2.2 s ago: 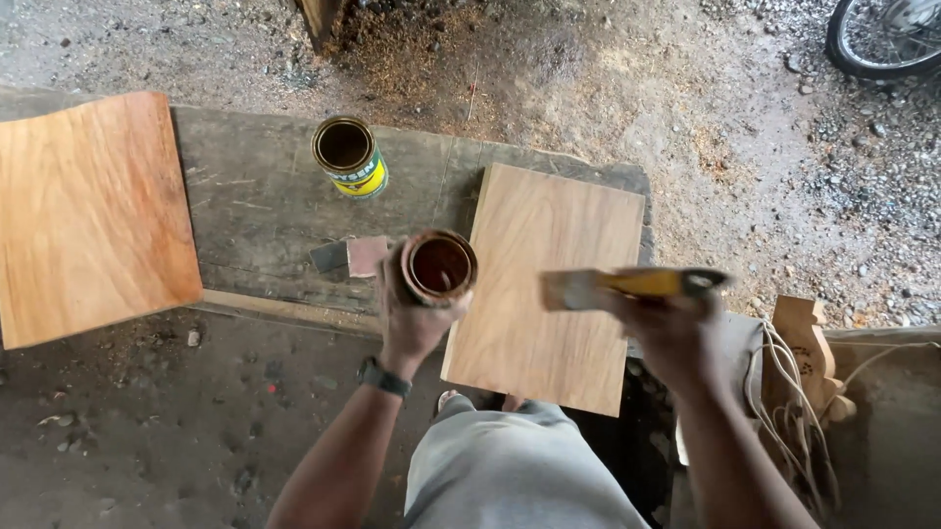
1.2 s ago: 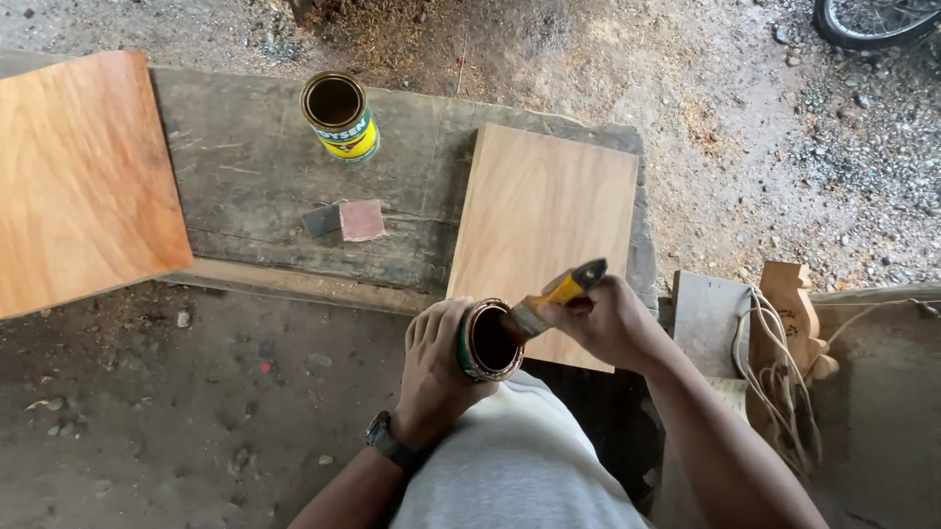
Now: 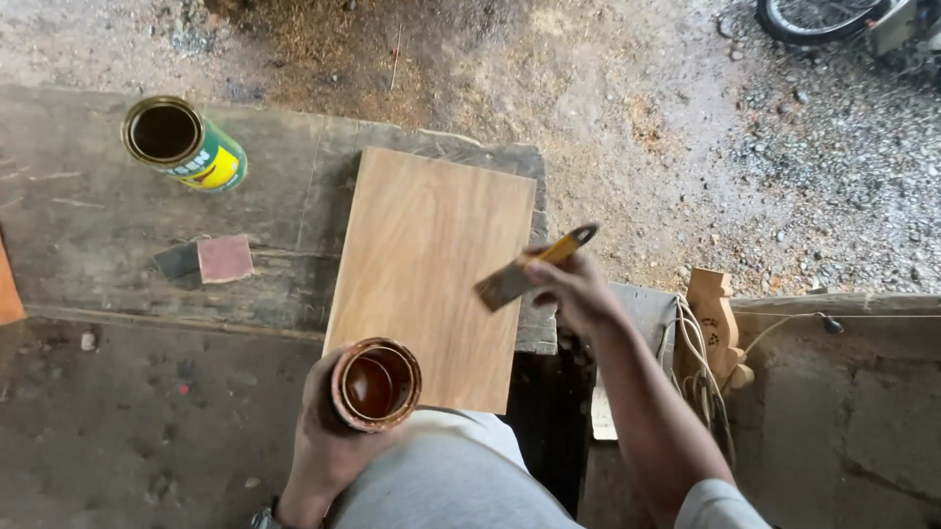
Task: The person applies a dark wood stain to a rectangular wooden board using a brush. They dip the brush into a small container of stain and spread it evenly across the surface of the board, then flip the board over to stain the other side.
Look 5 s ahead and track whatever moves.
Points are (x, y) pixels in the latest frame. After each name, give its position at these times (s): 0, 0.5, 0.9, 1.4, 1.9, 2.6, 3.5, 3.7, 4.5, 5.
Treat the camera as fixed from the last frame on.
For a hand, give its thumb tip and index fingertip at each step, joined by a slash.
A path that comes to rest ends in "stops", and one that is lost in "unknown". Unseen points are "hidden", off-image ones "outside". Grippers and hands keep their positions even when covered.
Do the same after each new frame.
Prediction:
yellow-handled paintbrush: (535, 267) (494, 384) (526, 216) (535, 220) (535, 233) (532, 215) (549, 193) (527, 256) (510, 396) (513, 376)
stain can with reddish-brown crusted rim: (375, 385) (344, 397) (345, 396) (341, 400) (336, 399) (340, 398) (356, 399) (345, 405) (356, 398) (347, 411)
left hand: (403, 422)/(349, 350) (389, 414)/(319, 368) (387, 419)/(315, 366) (389, 424)/(313, 369) (384, 417)/(306, 370) (389, 413)/(313, 368) (399, 420)/(327, 365) (392, 426)/(317, 373) (398, 419)/(332, 368) (387, 438)/(323, 375)
right hand: (529, 267)/(525, 257) (488, 386)/(474, 372) (533, 209)/(512, 219) (532, 204)/(517, 235) (525, 231)/(512, 218) (539, 206)/(518, 196) (543, 197)/(534, 198) (529, 248)/(517, 237) (523, 382)/(494, 368) (512, 369)/(496, 373)

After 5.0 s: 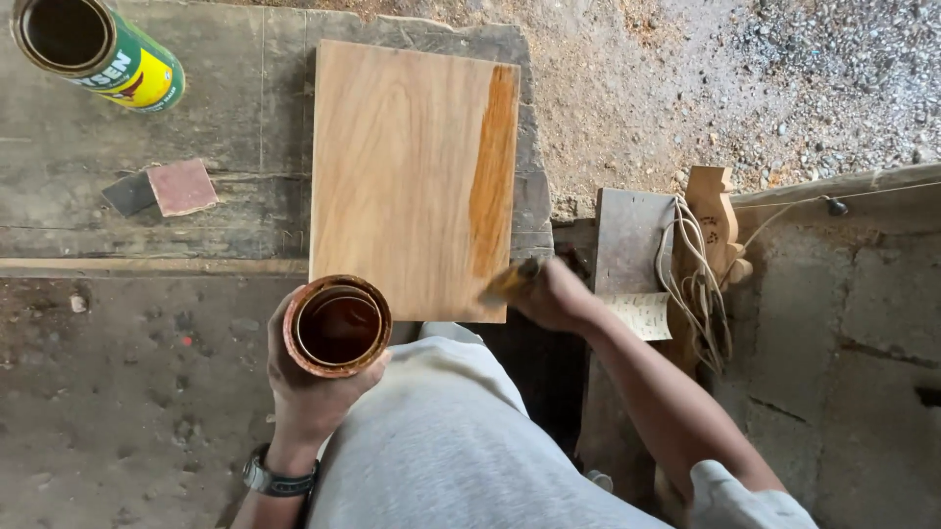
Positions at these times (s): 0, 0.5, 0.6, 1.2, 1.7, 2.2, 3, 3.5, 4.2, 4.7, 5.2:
yellow-handled paintbrush: (509, 282) (506, 272) (497, 295) (518, 341) (521, 330) (515, 294) (515, 237) (519, 268) (339, 302) hidden hidden
stain can with reddish-brown crusted rim: (337, 326) (340, 329) (337, 333) (328, 327) (322, 323) (327, 321) (328, 324) (317, 319) (342, 373) hidden hidden
left hand: (383, 350)/(304, 292) (386, 360)/(306, 296) (385, 360)/(304, 296) (379, 351)/(297, 291) (375, 353)/(290, 288) (376, 346)/(294, 286) (378, 346)/(296, 288) (369, 339)/(285, 289) (377, 404)/(325, 315) unknown
right hand: (508, 275)/(492, 280) (496, 291)/(489, 279) (495, 304)/(487, 295) (506, 346)/(490, 334) (512, 339)/(503, 330) (510, 294)/(503, 282) (520, 236)/(504, 221) (514, 277)/(504, 265) (357, 311)/(354, 300) (366, 267)/(338, 233) (464, 411)/(446, 369)

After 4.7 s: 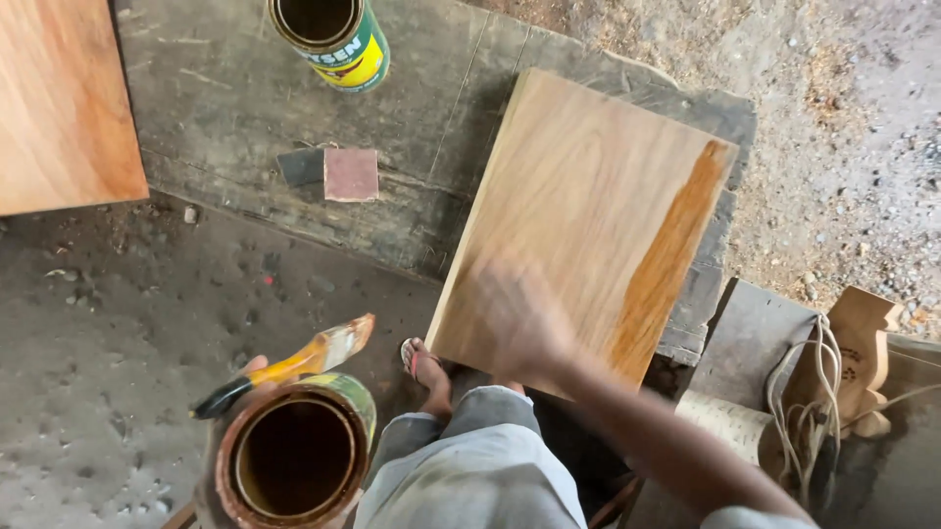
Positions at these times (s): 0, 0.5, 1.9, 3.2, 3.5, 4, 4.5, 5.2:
yellow-handled paintbrush: hidden hidden (442, 396) (658, 338) (702, 251) (663, 253) (654, 255) (612, 393)
stain can with reddish-brown crusted rim: hidden hidden (441, 482) (559, 394) (530, 378) (445, 362) (449, 361) (466, 368)
right hand: (494, 306)/(479, 264) (541, 487)/(535, 435) (518, 408)/(518, 394) (643, 353)/(622, 344) (681, 254)/(679, 249) (652, 249)/(635, 242) (640, 260)/(633, 240) (603, 398)/(595, 383)

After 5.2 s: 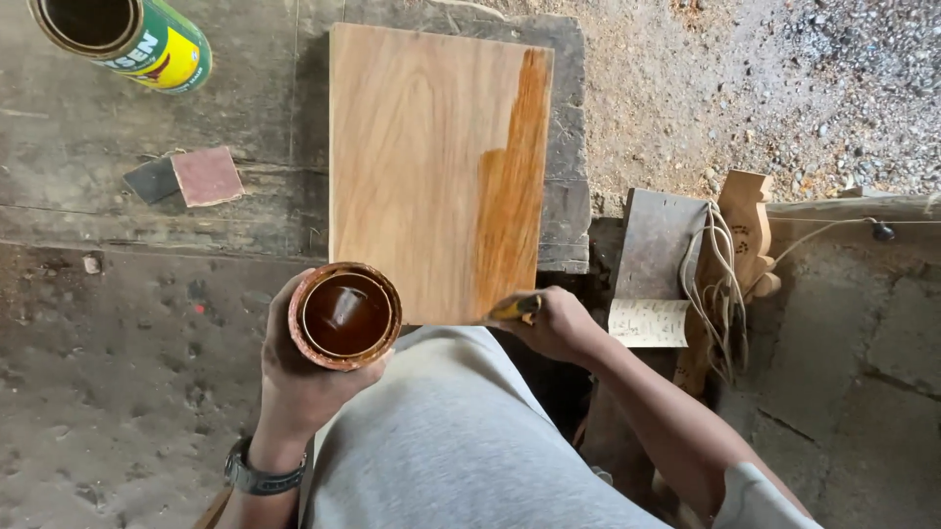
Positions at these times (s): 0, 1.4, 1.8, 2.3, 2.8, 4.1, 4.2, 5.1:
yellow-handled paintbrush: (510, 310) (535, 305) (521, 269) (501, 351) (521, 64) (525, 93) (529, 74) (547, 77)
left hand: (384, 353)/(314, 275) (385, 359)/(311, 276) (385, 360)/(313, 275) (374, 355)/(308, 275) (377, 358)/(308, 275) (388, 345)/(304, 286) (390, 350)/(307, 285) (390, 349)/(306, 297)
right hand: (503, 316)/(495, 305) (515, 313)/(514, 301) (508, 272)/(516, 272) (494, 337)/(479, 325) (517, 67)/(508, 65) (536, 79)/(513, 71) (534, 66)/(514, 62) (540, 87)/(544, 94)

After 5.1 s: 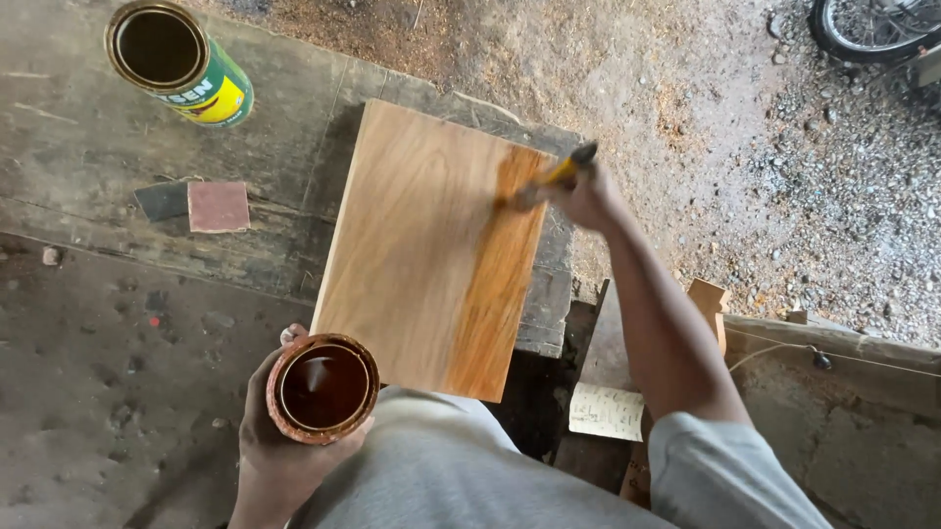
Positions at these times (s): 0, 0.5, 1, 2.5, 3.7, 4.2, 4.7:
yellow-handled paintbrush: (550, 179) (519, 288) (483, 445) (406, 339) (403, 239) (567, 261) (511, 281)
stain can with reddish-brown crusted rim: (322, 389) (338, 388) (367, 379) (311, 377) (49, 117) (61, 123) (65, 123)
left hand: (368, 410)/(299, 347) (376, 412)/(312, 345) (388, 419)/(344, 333) (355, 392)/(298, 328) (141, 157)/(8, 96) (153, 167)/(20, 93) (259, 144)/(156, 104)
right hand: (543, 187)/(546, 193) (532, 277)/(508, 261) (472, 444)/(472, 418) (401, 342)/(398, 329) (391, 239)/(406, 231) (558, 257)/(566, 259) (509, 280)/(511, 276)

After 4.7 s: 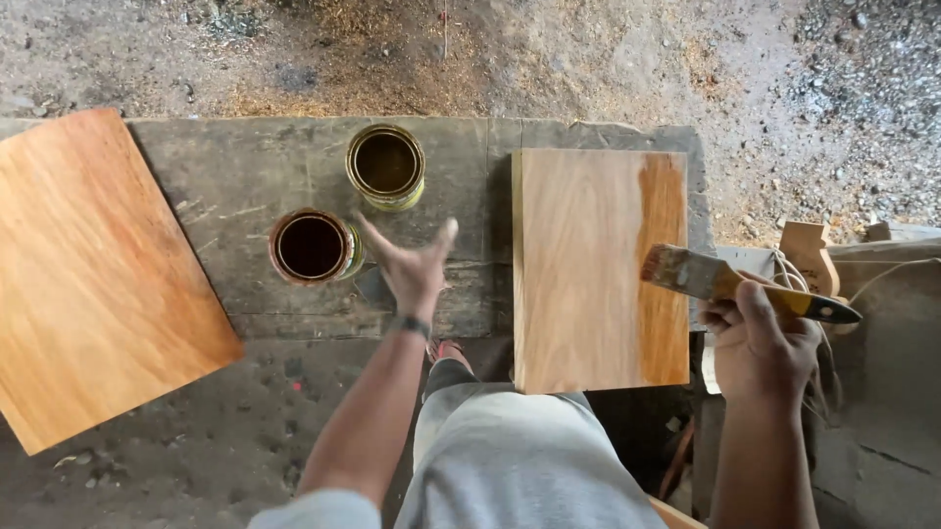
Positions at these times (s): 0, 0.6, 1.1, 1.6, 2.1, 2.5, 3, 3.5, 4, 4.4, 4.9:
yellow-handled paintbrush: (744, 288) (568, 226) (572, 249) (663, 251) (639, 375) (638, 173) (639, 289) (637, 291) (632, 124) (632, 160) (636, 274)
green and yellow can with clean gold rim: (385, 166) (464, 227) (486, 290) (520, 318) (519, 375) (536, 387) (528, 402) (524, 407) (530, 417) (530, 421) (526, 424)
left hand: (449, 222)/(352, 212) (481, 248)/(435, 199) (505, 317)/(459, 253) (527, 359)/(489, 287) (542, 380)/(487, 352) (553, 386)/(505, 368) (546, 384)/(497, 381) (541, 391)/(499, 385) (553, 399)/(494, 397) (543, 371)/(513, 396) (542, 395)/(505, 398)
right hand: (746, 288)/(737, 284) (557, 234)/(569, 224) (563, 253)/(562, 246) (652, 251)/(645, 238) (635, 361)/(619, 343) (633, 181)/(624, 184) (644, 285)/(653, 295) (647, 281)/(639, 291) (620, 139)/(618, 129) (631, 165)/(626, 160) (659, 269)/(644, 273)

